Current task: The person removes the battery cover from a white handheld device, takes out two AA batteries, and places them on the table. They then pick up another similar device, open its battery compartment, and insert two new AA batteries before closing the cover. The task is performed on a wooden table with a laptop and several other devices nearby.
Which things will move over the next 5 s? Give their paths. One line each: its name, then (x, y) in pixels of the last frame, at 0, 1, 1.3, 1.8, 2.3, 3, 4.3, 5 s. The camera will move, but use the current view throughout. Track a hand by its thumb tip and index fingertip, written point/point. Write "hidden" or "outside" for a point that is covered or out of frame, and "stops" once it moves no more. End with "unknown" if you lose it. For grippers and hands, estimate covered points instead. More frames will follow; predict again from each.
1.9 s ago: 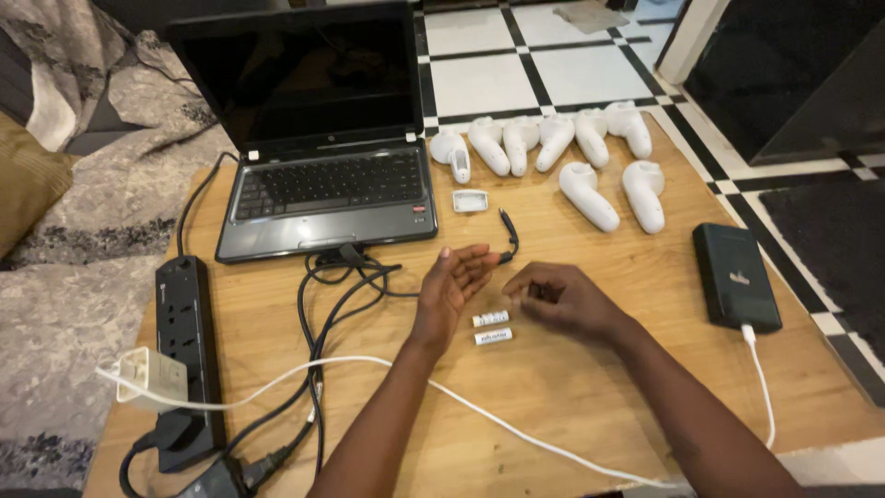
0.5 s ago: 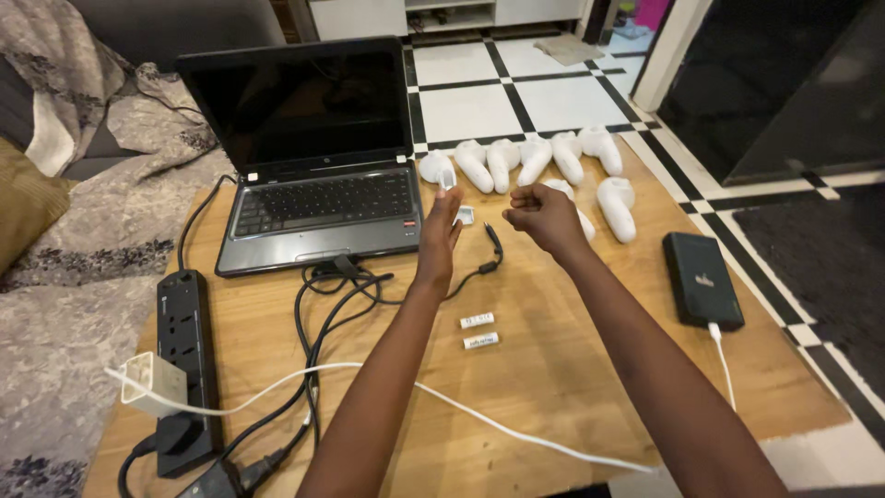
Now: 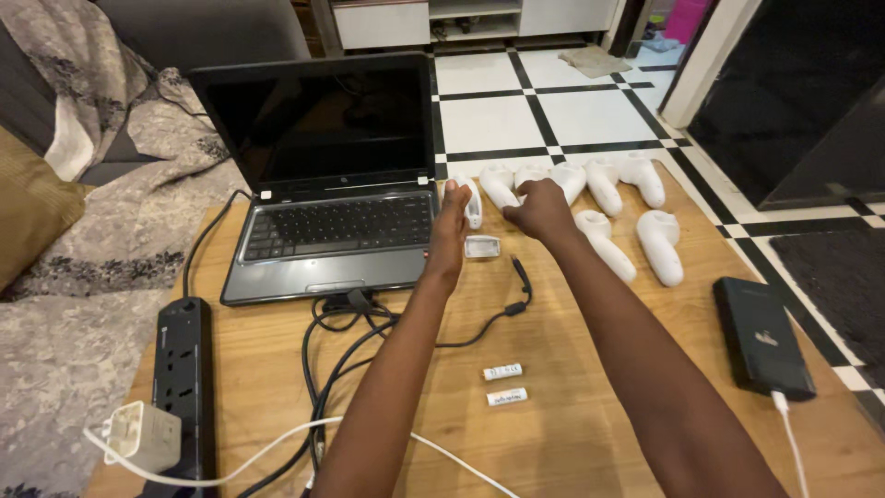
white VR controller: (499, 188) (505, 187) (509, 185) (514, 240) (506, 335) (498, 428) (494, 434) (507, 428)
left hand: (447, 186)/(464, 186) (448, 186)/(470, 184) (447, 197)/(468, 197) (449, 238)/(474, 224) (433, 337)/(448, 305) (473, 397)/(490, 375) (482, 463)/(486, 423) (494, 455)/(509, 411)
right hand: (503, 213)/(519, 193) (500, 204)/(525, 194) (506, 205)/(535, 195) (525, 269)/(547, 253) (528, 366)/(539, 338) (538, 459)/(534, 419) (538, 451)/(523, 422) (555, 441)/(534, 419)

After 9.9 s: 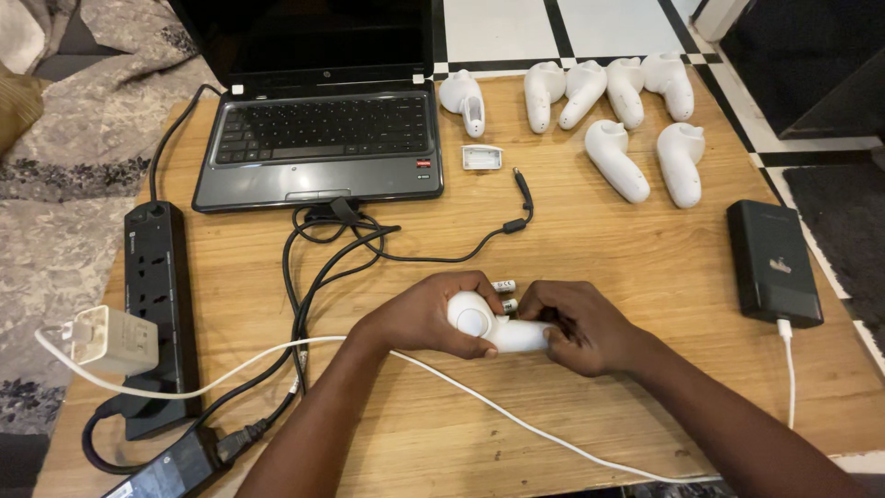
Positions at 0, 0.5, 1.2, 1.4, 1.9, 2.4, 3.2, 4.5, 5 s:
white VR controller: (496, 329) (495, 327) (493, 325) (493, 325) (496, 314) (496, 286) (498, 269) (501, 276) (494, 258)
white AA battery: (509, 304) (509, 304) (509, 304) (509, 304) hidden hidden hidden hidden (516, 285)
left hand: (489, 359)/(495, 319) (492, 355)/(493, 316) (486, 353)/(489, 313) (486, 355)/(491, 314) (489, 348)/(492, 303) (489, 319)/(488, 252) (495, 300)/(479, 230) (498, 307)/(487, 246) (494, 289)/(480, 223)
right hand: (552, 336)/(533, 318) (551, 331)/(539, 317) (549, 336)/(524, 316) (553, 331)/(522, 317) (550, 319)/(527, 302) (547, 291)/(529, 276) (544, 275)/(532, 255) (547, 276)/(534, 270) (540, 265)/(525, 244)

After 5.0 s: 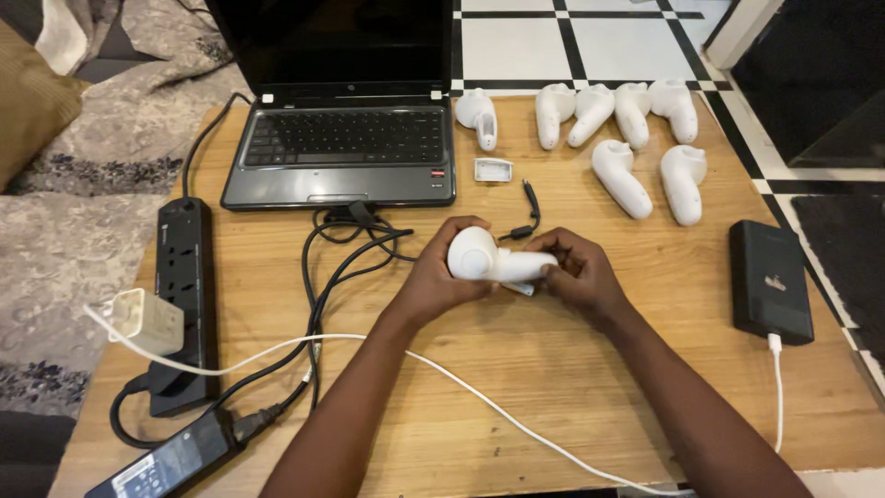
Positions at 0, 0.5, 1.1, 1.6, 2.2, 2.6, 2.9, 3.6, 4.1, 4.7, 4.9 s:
white VR controller: (499, 261) (496, 254) (495, 255) (487, 253) (487, 272) (484, 275) (484, 277) (496, 274) (492, 273) (489, 279) (490, 281)
white battery cover with battery holder: hidden hidden hidden (516, 258) (515, 274) (512, 276) (512, 278) (521, 275) (517, 276) (516, 272) (514, 268)
white AA battery: (519, 288) (518, 280) (524, 295) (520, 296) (518, 298) (546, 423) stops
left hand: (498, 290)/(487, 228) (501, 285)/(488, 223) (499, 283)/(486, 231) (487, 255)/(475, 227) (485, 299)/(477, 252) (483, 305)/(474, 255) (483, 308)/(474, 260) (526, 327)/(496, 302) (505, 305)/(479, 300) (482, 273)/(473, 253) (482, 276)/(475, 254)
right hand: (542, 270)/(529, 250) (539, 266)/(534, 238) (538, 261)/(534, 239) (519, 276)/(518, 248) (521, 290)/(517, 264) (520, 291)/(514, 266) (522, 295)/(517, 268) (522, 292)/(516, 263) (521, 293)/(516, 268) (520, 290)/(518, 264) (519, 285)/(514, 258)

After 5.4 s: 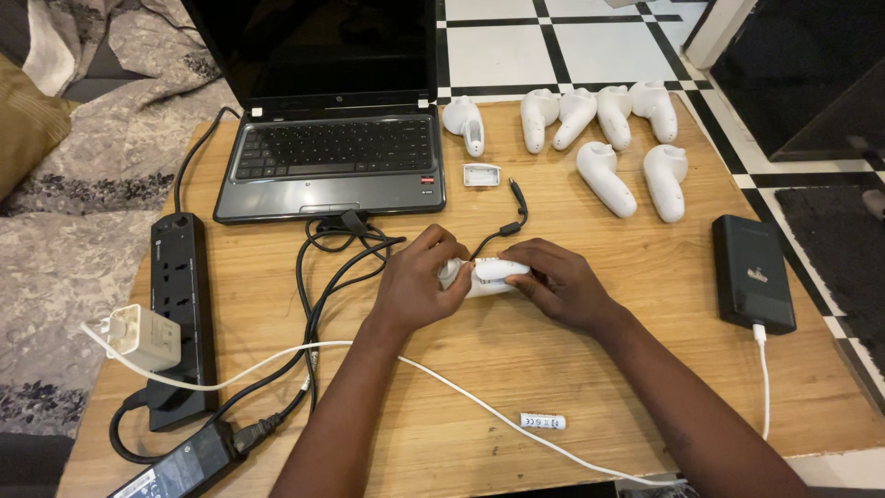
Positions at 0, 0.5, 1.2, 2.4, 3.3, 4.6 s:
white VR controller: (480, 284) (480, 284) (484, 285) (486, 300) (469, 294) (456, 303)
white battery cover with battery holder: (502, 270) (505, 275) (505, 273) (507, 279) (466, 270) (507, 254)
left hand: (469, 267)/(464, 260) (474, 266)/(462, 255) (476, 273)/(468, 261) (502, 300)/(512, 254) (465, 292)/(467, 247) (487, 277)/(487, 238)
right hand: (510, 280)/(503, 257) (510, 293)/(502, 261) (508, 285)/(501, 260) (517, 278)/(504, 260) (514, 289)/(508, 276) (524, 267)/(522, 270)

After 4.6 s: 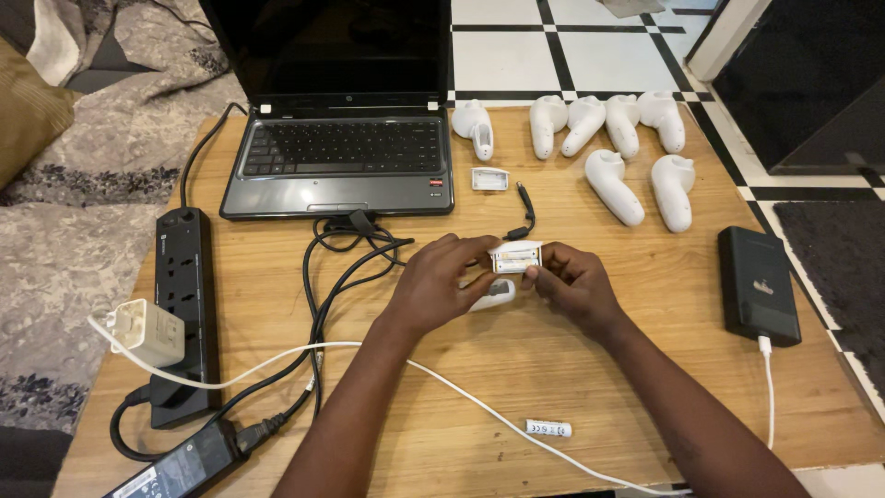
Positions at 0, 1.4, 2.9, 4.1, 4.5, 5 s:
white battery cover with battery holder: (516, 257) (532, 248) (522, 252) (508, 257) stops
left hand: (496, 280)/(497, 241) (460, 258)/(460, 244) (492, 274)/(502, 239) (493, 278)/(500, 239) (484, 273)/(496, 240) (490, 280)/(498, 245)
right hand: (532, 271)/(529, 274) (549, 261)/(541, 267) (540, 259)/(536, 266) (533, 268)/(521, 276) (530, 266)/(519, 273) (532, 266)/(520, 257)

